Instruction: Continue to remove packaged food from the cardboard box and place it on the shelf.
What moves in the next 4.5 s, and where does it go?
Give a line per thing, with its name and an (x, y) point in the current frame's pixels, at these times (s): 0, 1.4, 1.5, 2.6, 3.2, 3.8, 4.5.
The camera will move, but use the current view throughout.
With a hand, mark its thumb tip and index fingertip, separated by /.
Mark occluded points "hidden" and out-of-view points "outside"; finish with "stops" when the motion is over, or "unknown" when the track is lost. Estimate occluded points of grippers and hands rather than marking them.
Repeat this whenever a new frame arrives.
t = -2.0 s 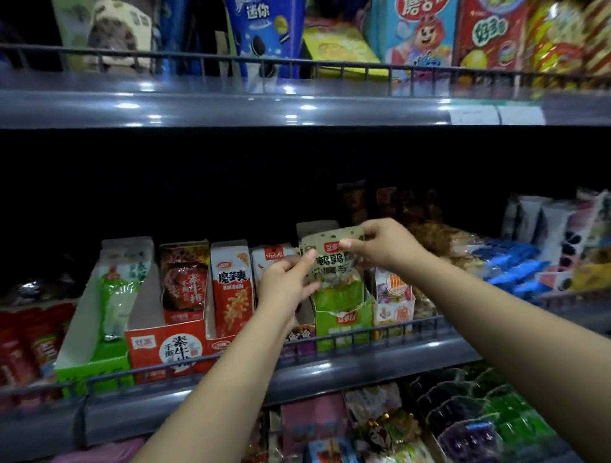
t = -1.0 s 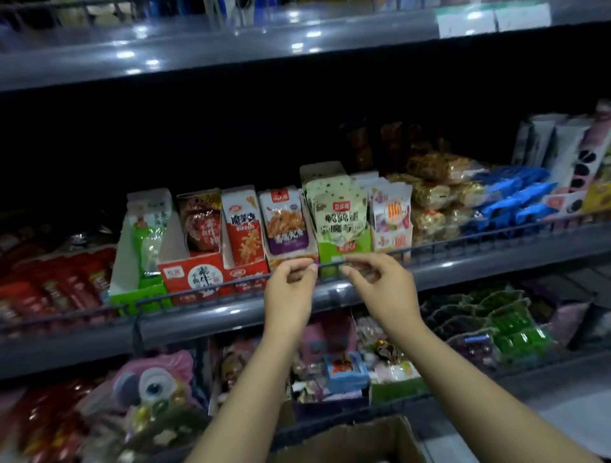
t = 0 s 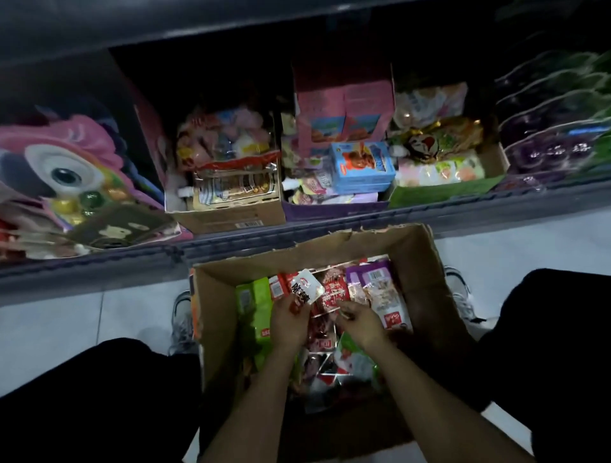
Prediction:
red vegetarian steak packet: (334, 289) (332, 310) (333, 315) (364, 57) outside hidden hidden
left hand: (308, 305)/(301, 299) (309, 301)/(309, 289) (313, 304)/(310, 293) unknown
right hand: (332, 317)/(336, 304) (341, 323)/(340, 317) (350, 328)/(347, 323) outside/(565, 107) unknown

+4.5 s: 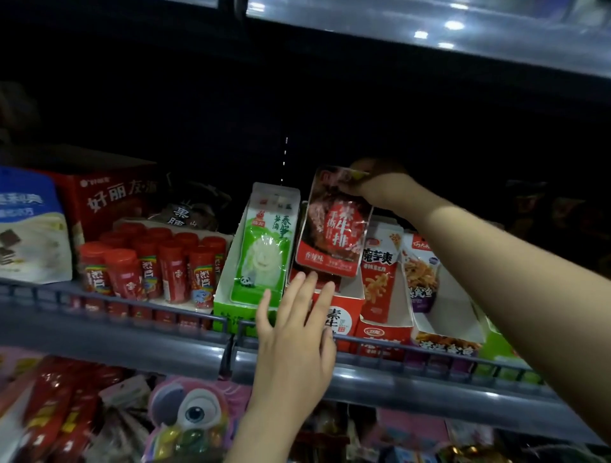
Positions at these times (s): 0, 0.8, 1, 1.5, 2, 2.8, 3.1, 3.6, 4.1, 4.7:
red vegetarian steak packet: (335, 222) (322, 245) (325, 248) stops
left hand: (327, 327)/(329, 285) (326, 333)/(328, 285) (328, 335)/(327, 283) (403, 453)/(408, 421) outside outside outside outside outside outside
right hand: (335, 183)/(342, 178) (328, 224)/(338, 206) (336, 220)/(345, 204) (429, 399)/(438, 394) outside outside outside outside outside outside

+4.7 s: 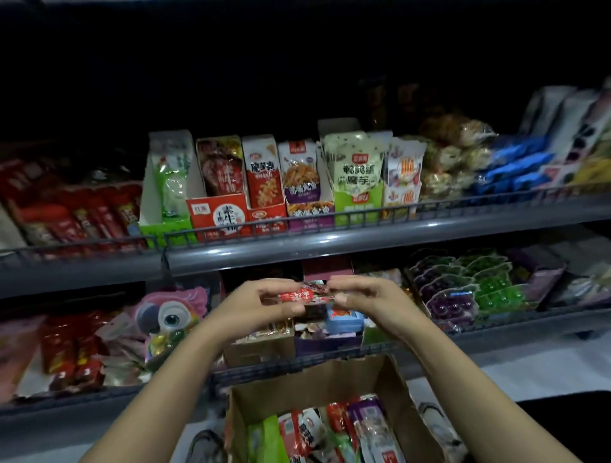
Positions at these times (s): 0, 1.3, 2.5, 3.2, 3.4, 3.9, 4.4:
red vegetarian steak packet: (305, 295) (233, 143) (221, 171) stops
left hand: (308, 306)/(309, 286) (211, 199)/(201, 174) (222, 217)/(217, 190) (280, 351)/(284, 339) (281, 395)/(281, 386) (278, 462)/(267, 455) outside/(278, 462)
right hand: (334, 297)/(327, 282) (235, 101)/(244, 99) (234, 146)/(235, 135) (298, 336)/(296, 327) (304, 387)/(302, 378) (296, 460)/(297, 453) outside

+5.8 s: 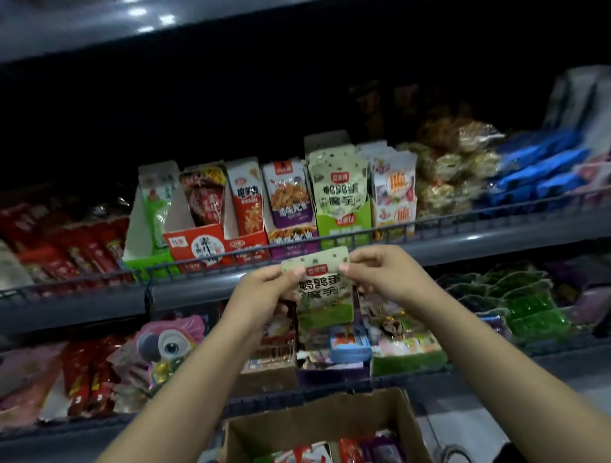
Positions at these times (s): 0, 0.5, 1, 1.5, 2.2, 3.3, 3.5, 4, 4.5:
green quail egg konjac packet: (321, 288) (337, 175) (330, 176) (340, 196) stops
green quail egg konjac packet: hidden hidden hidden hidden hidden outside outside (310, 422) (317, 311)
left hand: (302, 266)/(306, 274) (313, 149)/(319, 158) (311, 157)/(314, 167) (325, 180)/(317, 183) (304, 341)/(306, 339) outside outside (297, 435)/(299, 419) (296, 304)/(295, 310)
right hand: (336, 265)/(345, 277) (359, 164)/(358, 169) (358, 170)/(350, 169) (363, 191)/(363, 197) (322, 339)/(326, 339) outside outside (324, 451)/(321, 418) (332, 280)/(335, 307)

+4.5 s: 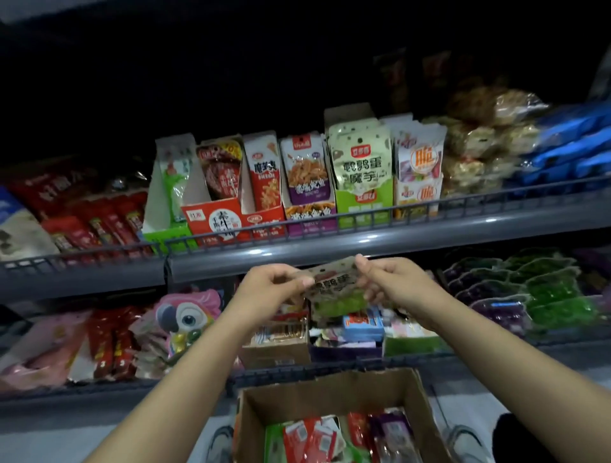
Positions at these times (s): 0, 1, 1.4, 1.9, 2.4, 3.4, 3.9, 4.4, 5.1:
green quail egg konjac packet: (335, 287) (355, 129) (352, 134) (362, 144) (364, 169) stops
red and white konjac snack packet: (322, 442) (322, 442) (322, 442) (322, 442) (322, 442) (322, 442) (322, 442) (323, 455) (333, 442)
left hand: (314, 279)/(313, 285) (333, 112)/(341, 125) (331, 118)/(334, 134) (347, 122)/(345, 141) (352, 150)/(339, 170) (329, 312)/(327, 311) (324, 441)/(326, 448) outside (335, 448)/(322, 423)
right hand: (352, 256)/(354, 283) (380, 133)/(386, 94) (379, 145)/(378, 123) (384, 154)/(381, 152) (383, 164)/(387, 172) (349, 321)/(352, 318) (345, 450)/(346, 444) outside outside/(344, 442)

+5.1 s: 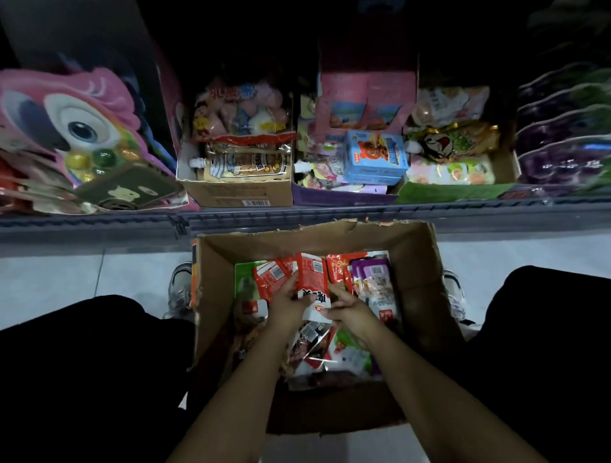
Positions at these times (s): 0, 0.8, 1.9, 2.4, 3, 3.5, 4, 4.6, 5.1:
red and white konjac snack packet: (313, 286) (337, 200) hidden outside outside outside outside hidden hidden
red and white konjac snack packet: (274, 278) (274, 278) (274, 278) (274, 278) (274, 278) (274, 278) (274, 278) (274, 278) (287, 292)
left hand: (316, 295)/(303, 269) (334, 222)/(329, 185) unknown
right hand: (320, 315)/(324, 285) (345, 226)/(337, 182) unknown

